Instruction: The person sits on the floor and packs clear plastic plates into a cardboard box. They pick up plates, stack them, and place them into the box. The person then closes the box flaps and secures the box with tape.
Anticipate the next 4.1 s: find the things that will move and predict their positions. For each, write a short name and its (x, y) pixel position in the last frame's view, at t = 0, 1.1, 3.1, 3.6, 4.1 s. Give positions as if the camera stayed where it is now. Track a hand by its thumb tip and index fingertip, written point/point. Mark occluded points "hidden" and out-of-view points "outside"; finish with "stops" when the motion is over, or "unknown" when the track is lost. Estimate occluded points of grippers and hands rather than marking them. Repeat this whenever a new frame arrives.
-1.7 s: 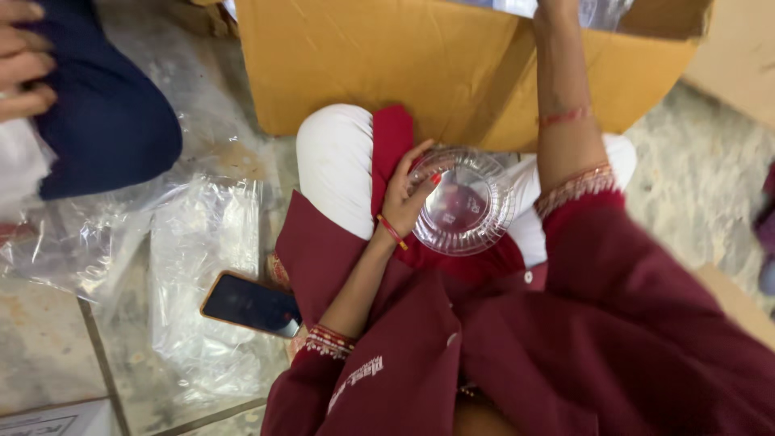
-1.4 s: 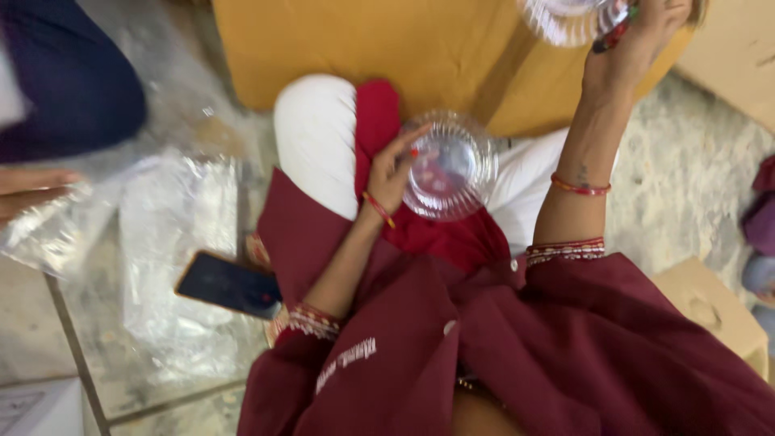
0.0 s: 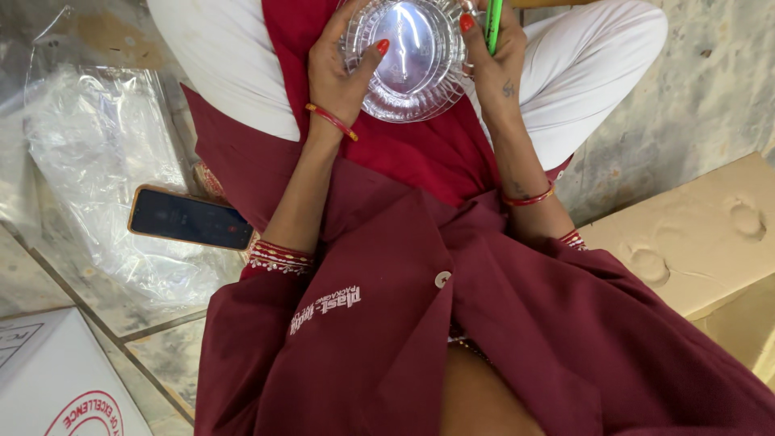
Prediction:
stack of clear plastic plates: (406, 55) (395, 43) (393, 30) (393, 35) (404, 77)
green utility knife: (494, 24) (492, 30) hidden hidden (555, 5)
left hand: (380, 47)/outside (357, 31)/outside (366, 29)/outside (363, 40)/(368, 6) (344, 26)/(374, 16)
right hand: (469, 19)/(467, 5) (475, 9)/(462, 32) unknown

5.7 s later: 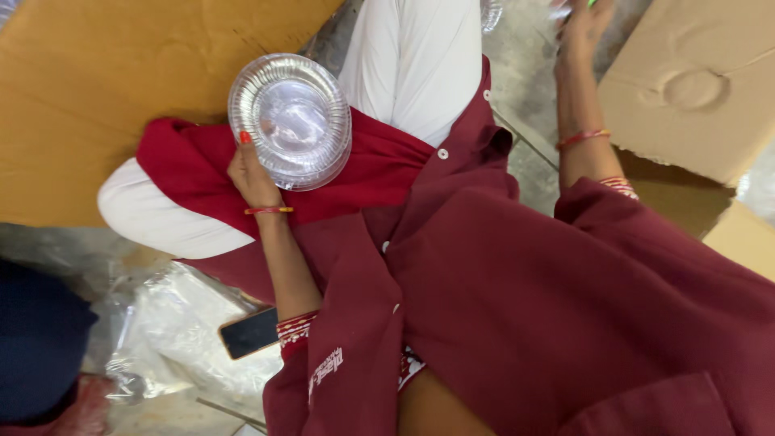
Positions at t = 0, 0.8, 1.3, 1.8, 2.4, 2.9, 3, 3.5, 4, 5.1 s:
stack of clear plastic plates: (291, 124) (303, 103) (311, 104) (317, 106) (322, 112) (322, 109) (322, 108) (322, 106) (301, 110) (300, 98)
green utility knife: hidden (342, 30) outside (393, 18) (406, 58) (420, 36) (420, 38) (433, 28) (398, 19) outside
clear plastic plate: hidden hidden hidden hidden hidden hidden hidden (407, 20) (352, 64) outside
left hand: (245, 139)/(265, 128) (263, 123)/(279, 119) (254, 126)/(276, 116) (270, 119)/(284, 131) (266, 122)/(279, 140) (272, 118)/(274, 133) unknown

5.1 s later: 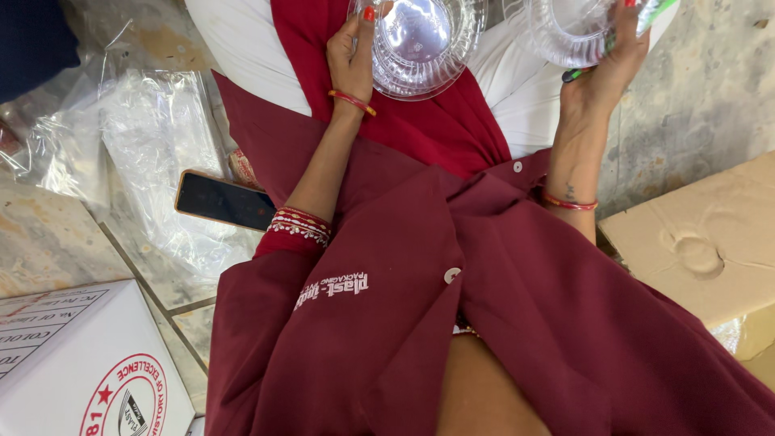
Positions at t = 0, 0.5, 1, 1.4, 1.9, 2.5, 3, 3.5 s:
stack of clear plastic plates: (418, 33) (407, 38) (409, 37) (409, 37) (408, 44) (434, 39) (411, 62) (380, 79)
green utility knife: (624, 34) (540, 22) (586, 15) (574, 14) (550, 20) (530, 21) (480, 18) (460, 24)
clear plastic plate: (574, 15) (472, 17) (511, 13) (495, 7) (471, 19) hidden hidden hidden
left hand: (367, 16)/(382, 27) (368, 18)/(385, 22) (383, 26)/(387, 8) (375, 29)/(385, 15) (376, 31)/(391, 19) (396, 43)/(391, 31) (381, 79)/(346, 29) (351, 98)/(299, 37)
right hand: (629, 9)/outside (513, 16)/outside outside outside (532, 6)/outside (499, 12)/outside (443, 44)/(446, 37) (399, 69)/(410, 38)

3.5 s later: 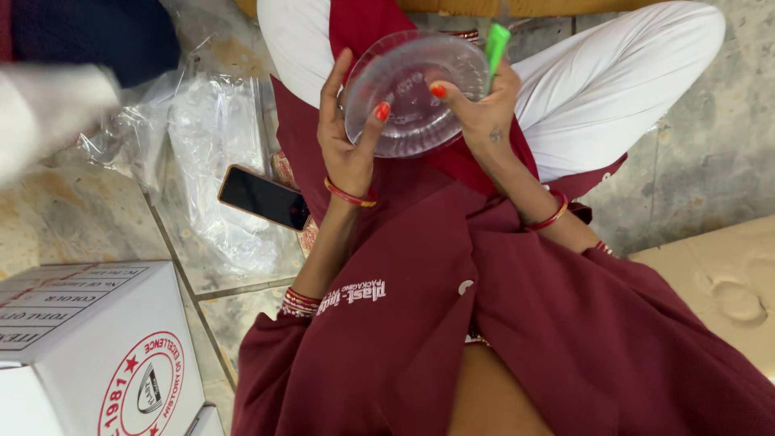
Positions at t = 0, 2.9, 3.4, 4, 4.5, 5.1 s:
stack of clear plastic plates: (415, 94) outside outside (414, 32) (349, 154) (346, 201)
green utility knife: (496, 48) hidden hidden (613, 48) (518, 65) (499, 64)
thick stack of clear plastic plates: hidden hidden hidden (724, 21) (466, 116) (424, 126)
left hand: (387, 110)/(346, 52) (454, 51)/(458, 34) (453, 48)/(456, 30) (416, 73)/(399, 30) (347, 158)/(299, 125) (398, 134)/(356, 91)

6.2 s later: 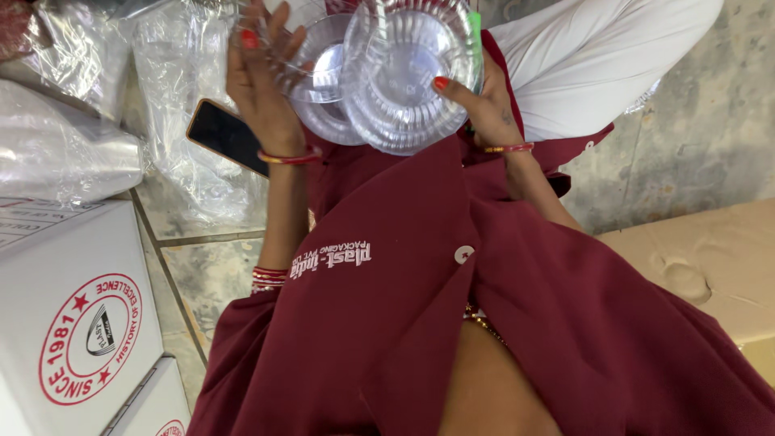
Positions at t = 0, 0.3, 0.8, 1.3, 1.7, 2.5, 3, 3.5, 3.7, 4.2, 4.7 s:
green utility knife: (475, 42) (484, 39) outside hidden hidden hidden (486, 80) (468, 18) (475, 17) outside (496, 6)
thick stack of clear plastic plates: (409, 78) (417, 70) (430, 30) (404, 88) (400, 82) (419, 68) (437, 44) (404, 69) (408, 67) (430, 37) (422, 65)
clear plastic plate: (317, 42) (231, 34) hidden hidden hidden hidden hidden hidden hidden hidden hidden
clear plastic plate: hidden hidden hidden (399, 45) (401, 37) (191, 23) hidden hidden hidden hidden hidden
left hand: (252, 37)/(249, 2) (217, 53)/(161, 17) (405, 34)/outside (359, 26)/(358, 36) (334, 16)/(332, 54) (157, 29)/outside (332, 38)/(340, 0) (337, 1)/outside outside (340, 45)/outside (408, 60)/outside
right hand: (440, 86)/(440, 50) (454, 70)/(455, 41) (469, 28)/(472, 1) (443, 91)/(435, 70) (433, 97)/(430, 85) (446, 83)/(449, 51) (463, 55)/(473, 24) (433, 82)/(446, 32) (435, 79)/(448, 28) (458, 51)/(481, 7) (452, 63)/(466, 20)

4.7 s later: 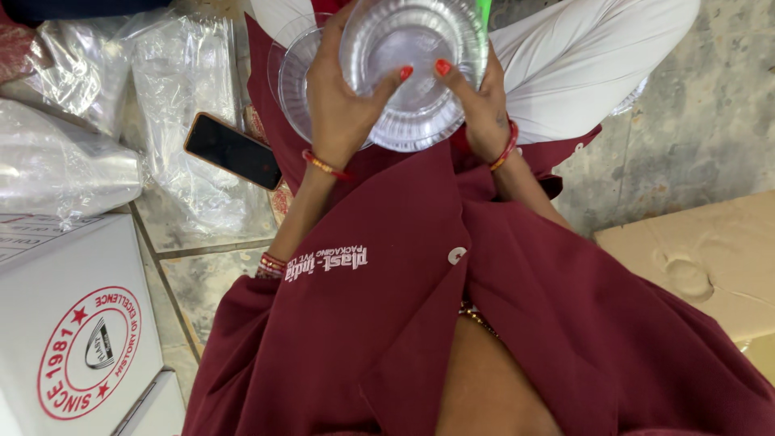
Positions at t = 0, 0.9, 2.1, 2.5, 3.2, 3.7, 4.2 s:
green utility knife: (483, 15) (472, 28) outside (487, 4) (482, 8) (515, 11) hidden
thick stack of clear plastic plates: (414, 73) (410, 79) (427, 53) (423, 59) (421, 65) (428, 54) (416, 69)
left hand: (399, 68)/(358, 7) (302, 23)/(338, 35) (388, 65)/(370, 4) (380, 43)/(362, 18) (189, 25)/outside (369, 58)/outside (373, 40)/(353, 10)
right hand: (442, 70)/(455, 29) (444, 80)/(447, 65) (465, 56)/(494, 15) (457, 74)/(467, 41) (471, 61)/(468, 43) (481, 53)/(506, 18) (457, 78)/(463, 56)

